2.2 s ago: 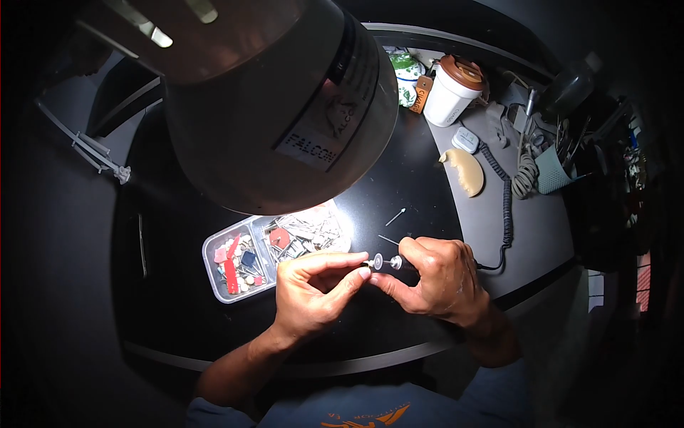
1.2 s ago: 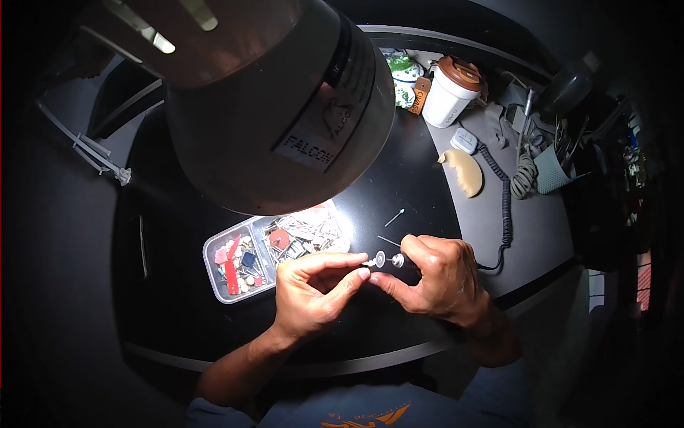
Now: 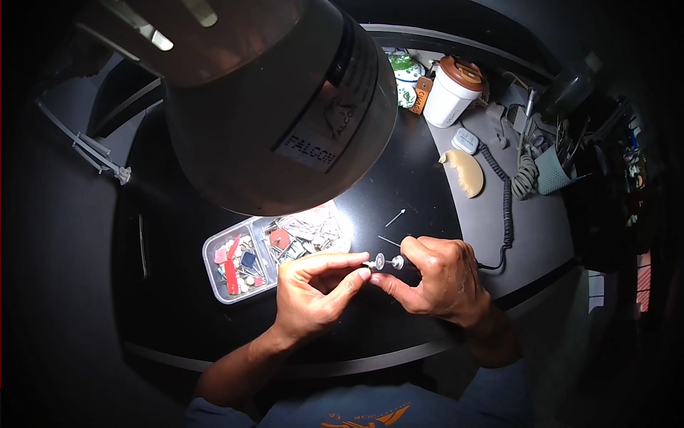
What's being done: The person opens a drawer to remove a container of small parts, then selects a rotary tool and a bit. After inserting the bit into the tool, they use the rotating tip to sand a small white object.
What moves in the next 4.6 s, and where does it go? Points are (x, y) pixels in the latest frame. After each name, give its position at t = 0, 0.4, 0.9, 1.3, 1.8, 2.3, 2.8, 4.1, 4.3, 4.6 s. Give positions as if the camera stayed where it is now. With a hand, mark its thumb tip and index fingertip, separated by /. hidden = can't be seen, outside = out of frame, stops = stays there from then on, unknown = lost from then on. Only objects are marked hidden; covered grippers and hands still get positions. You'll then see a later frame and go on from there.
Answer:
rotary tool with disc bit: (403, 263) (404, 261) (411, 265) (415, 292) (418, 296) (419, 297) (420, 300) stops
right hand: (377, 280)/(418, 267) (376, 281)/(420, 267) (383, 274)/(414, 262) (392, 274)/(390, 267) (388, 276)/(391, 267) (386, 279)/(391, 269) (385, 279)/(388, 268) (386, 281)/(392, 271) stops

